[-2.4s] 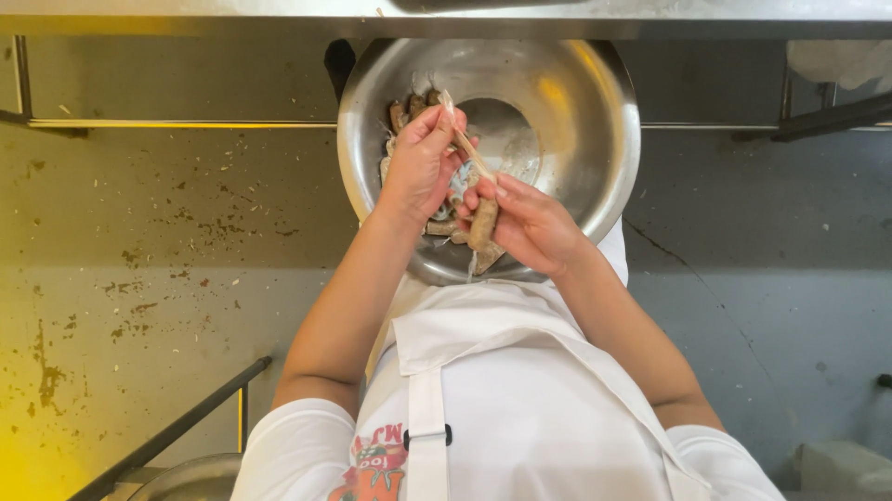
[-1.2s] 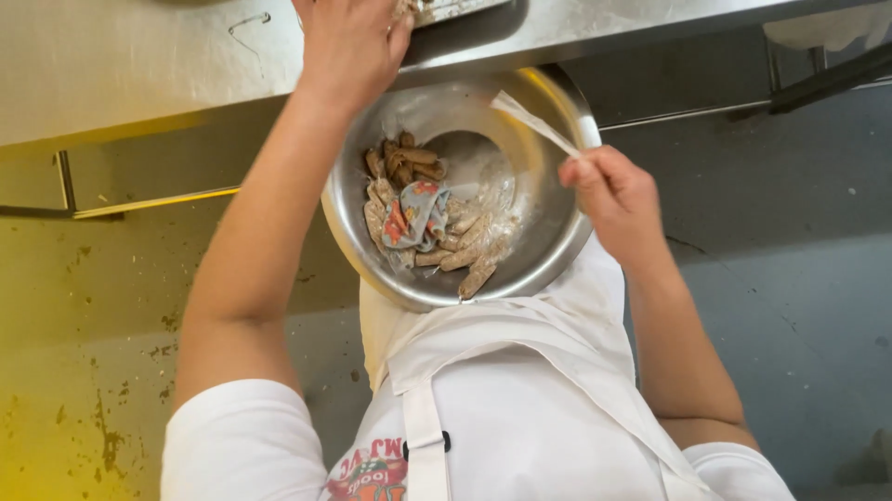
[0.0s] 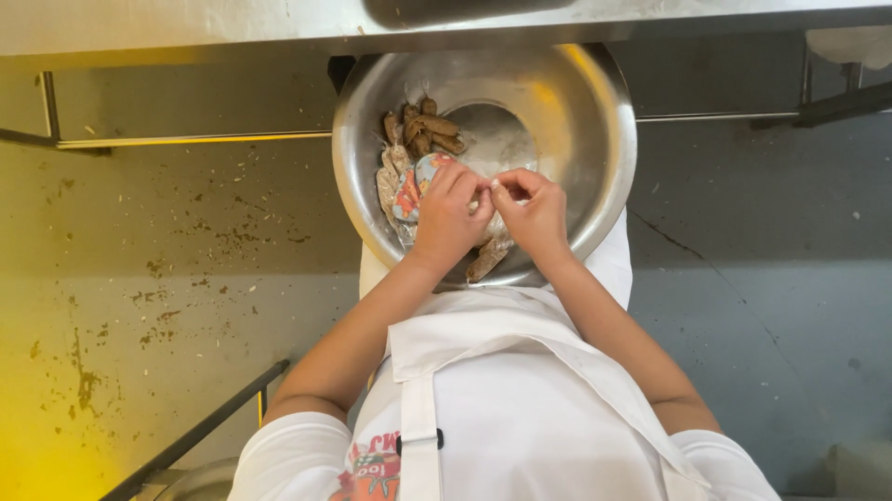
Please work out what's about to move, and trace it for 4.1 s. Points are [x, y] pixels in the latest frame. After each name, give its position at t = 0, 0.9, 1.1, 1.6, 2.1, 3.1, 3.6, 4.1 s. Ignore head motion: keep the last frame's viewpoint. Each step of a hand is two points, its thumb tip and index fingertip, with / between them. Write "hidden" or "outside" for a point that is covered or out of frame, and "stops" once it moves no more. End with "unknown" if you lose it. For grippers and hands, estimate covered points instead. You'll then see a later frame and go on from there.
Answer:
light blue floral cloth: [415, 188] [415, 188] [452, 209] [480, 209] [481, 239] stops
plastic-wrapped sausage: [493, 209] [486, 200] [511, 201] [517, 238] hidden hidden hidden hidden
plastic-wrapped sausage: hidden hidden hidden hidden hidden [460, 219] [485, 212] [625, 170]
left hand: [487, 190]/[489, 188] [454, 156]/[453, 149] [463, 179]/[459, 168] [496, 194]/[493, 204] [316, 27]/[310, 17] [419, 105]/[433, 133] [464, 199]/[481, 158] [501, 52]/[503, 52]
right hand: [497, 189]/[494, 182] [484, 169]/[473, 172] [504, 165]/[495, 168] [518, 230]/[512, 234] [422, 133]/[403, 115] [462, 182]/[453, 188] [474, 185]/[477, 199] [619, 173]/[598, 185]

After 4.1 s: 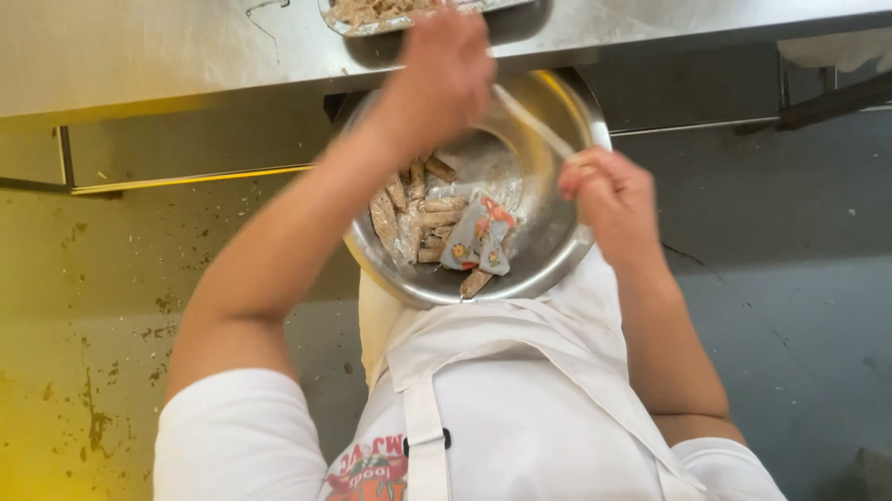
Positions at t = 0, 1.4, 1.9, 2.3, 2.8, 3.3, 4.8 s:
light blue floral cloth: [478, 234] [478, 234] [478, 234] [478, 234] [464, 220] [472, 207] [472, 207]
plastic-wrapped sausage: [588, 181] [480, 217] [474, 200] [490, 228] [501, 234] [461, 195] hidden
left hand: [467, 82]/[469, 82] [470, 195]/[468, 198] [464, 181]/[467, 176] [464, 197]/[465, 189] [488, 208]/[495, 208] [459, 210]/[464, 180] [387, 164]/[385, 143]
right hand: [584, 184]/[564, 196] [480, 193]/[477, 187] [477, 182]/[472, 176] [483, 196]/[474, 200] [500, 231]/[495, 239] [486, 187]/[475, 176] [450, 210]/[447, 227]

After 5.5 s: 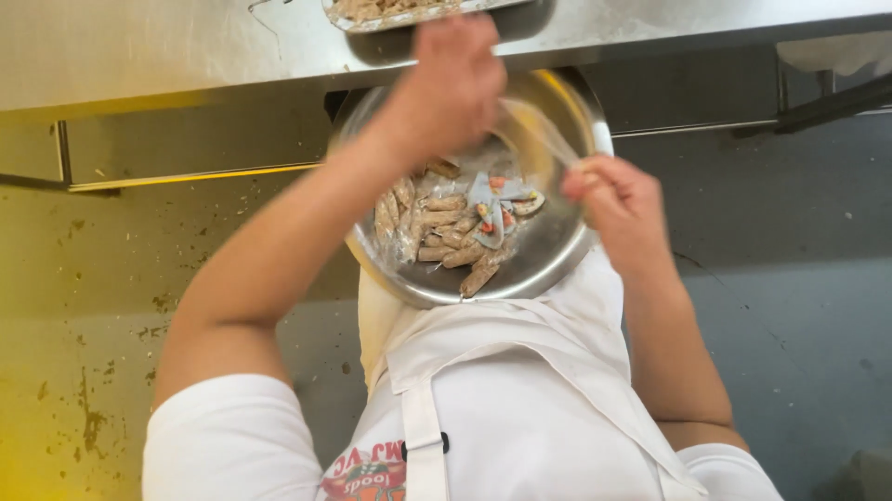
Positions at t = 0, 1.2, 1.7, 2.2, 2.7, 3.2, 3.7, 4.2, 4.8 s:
light blue floral cloth: [499, 206] [499, 206] [499, 206] [499, 206] [491, 202] [430, 227] [411, 230] stops
plastic-wrapped sausage: [591, 192] [465, 218] [482, 251] [501, 248] [518, 245] [460, 275] outside hidden hidden
plastic-wrapped sausage: hidden hidden hidden hidden hidden hidden hidden [437, 207] [442, 240]
left hand: [479, 93]/[474, 90] [474, 168]/[476, 168] [475, 233]/[472, 233] [496, 237]/[496, 233] [487, 217]/[484, 199] [429, 227]/[430, 222] [287, 64]/[262, 10] [420, 163]/[438, 163] [394, 131]/[409, 164]
right hand: [584, 188]/[568, 201] [483, 196]/[481, 192] [485, 227]/[483, 215] [505, 237]/[496, 228] [514, 215]/[504, 216] [451, 255]/[448, 263] [442, 185]/[441, 180] [439, 230]/[438, 207] [442, 209]/[438, 222]

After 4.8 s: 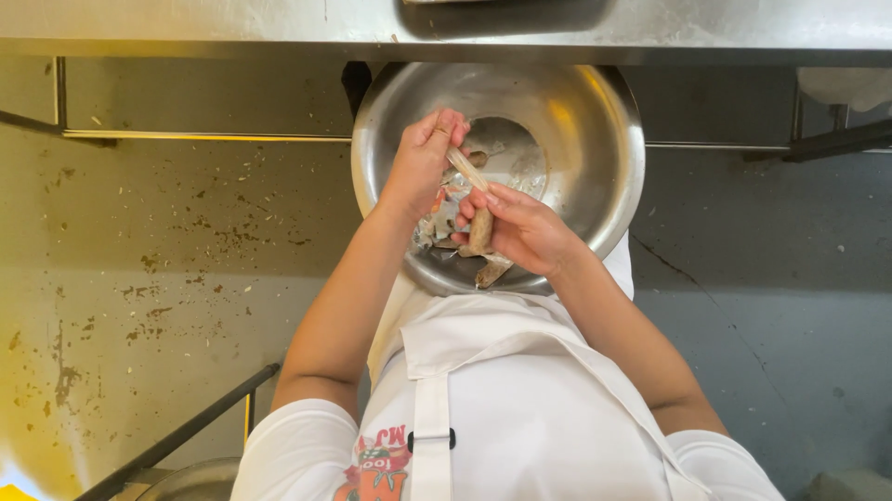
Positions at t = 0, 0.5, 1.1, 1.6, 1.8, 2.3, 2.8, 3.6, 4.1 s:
plastic-wrapped sausage: [481, 227] [482, 211] [509, 199] [507, 170] [504, 166] [506, 159] [499, 191] [593, 207] [521, 200]
left hand: [446, 109]/[455, 145] [464, 117]/[464, 159] outside [402, 95]/[415, 80] [489, 145]/[492, 150] [453, 99]/[459, 110] [496, 161]/[519, 131] [427, 19]/outside [525, 175]/[535, 185]
right hand: [486, 195]/[480, 209] [475, 194]/[464, 204] [495, 181]/[484, 194] [535, 139]/[522, 142] [527, 136]/[518, 135] [522, 140]/[513, 138] [509, 164]/[499, 173] [597, 181]/[584, 194] [525, 164]/[532, 173]

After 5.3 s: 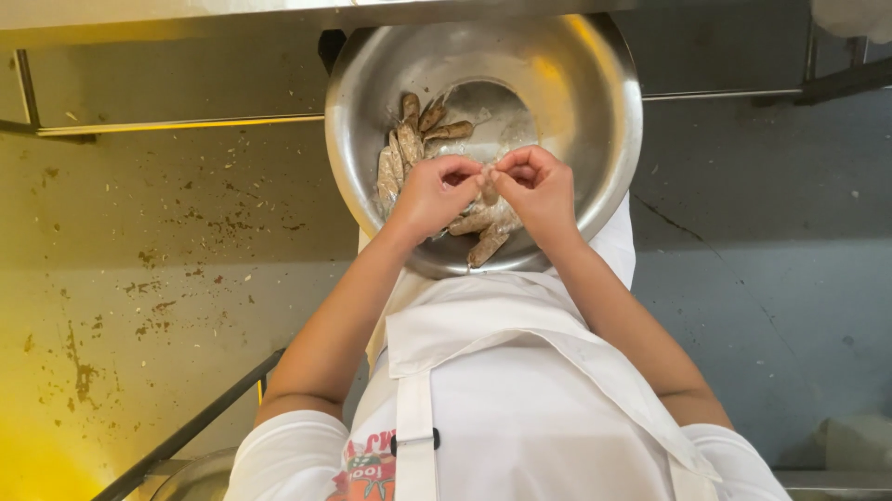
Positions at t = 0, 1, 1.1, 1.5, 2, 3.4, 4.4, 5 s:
light blue floral cloth: hidden [494, 148] [497, 157] [522, 126] stops
plastic-wrapped sausage: [489, 191] [516, 174] [519, 178] [571, 163] hidden hidden hidden hidden
plastic-wrapped sausage: hidden hidden hidden hidden hidden [478, 188] [488, 170] [466, 142]
left hand: [483, 179]/[484, 170] [506, 148]/[496, 139] [509, 151]/[500, 136] [547, 147]/[521, 103] outside [413, 129]/[412, 93] [469, 138]/[464, 158] [480, 175]/[491, 185]
right hand: [491, 173]/[495, 160] [515, 152]/[512, 160] [517, 156]/[516, 163] [590, 141]/[576, 136] [439, 142]/[432, 120] [469, 160]/[467, 184] [486, 156]/[480, 176] [489, 123]/[486, 127]

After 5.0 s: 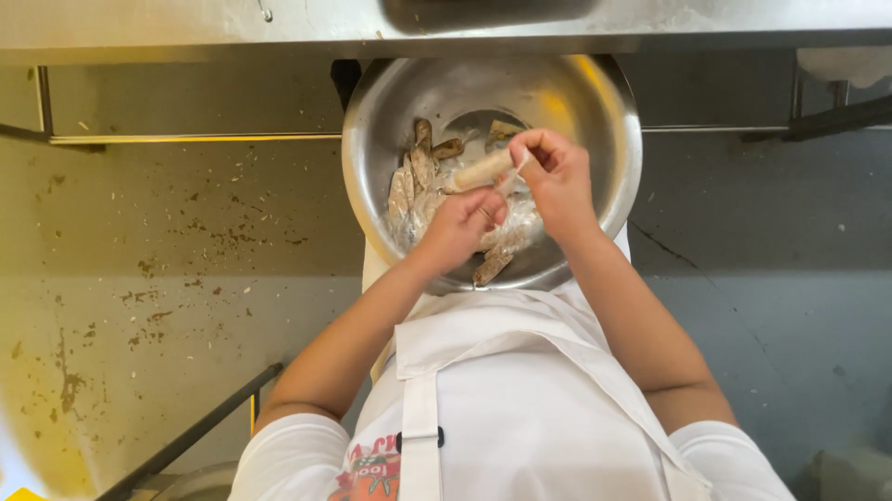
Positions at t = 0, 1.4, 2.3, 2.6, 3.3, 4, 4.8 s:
light blue floral cloth: [503, 135] [503, 135] [503, 135] [503, 135] [554, 184] [499, 113] [499, 113]
plastic-wrapped sausage: [482, 171] [512, 216] [524, 219] [552, 206] [551, 213] hidden hidden
left hand: [494, 202]/[504, 212] [506, 208]/[509, 202] [520, 201]/[523, 200] [562, 181]/[562, 179] [547, 177]/[551, 174] outside [485, 136]/[503, 150]
right hand: [504, 154]/[501, 158] [514, 205]/[523, 195] [527, 203]/[532, 200] [560, 185]/[553, 184] [551, 188]/[546, 191] [457, 172]/[445, 143] [479, 160]/[467, 135]

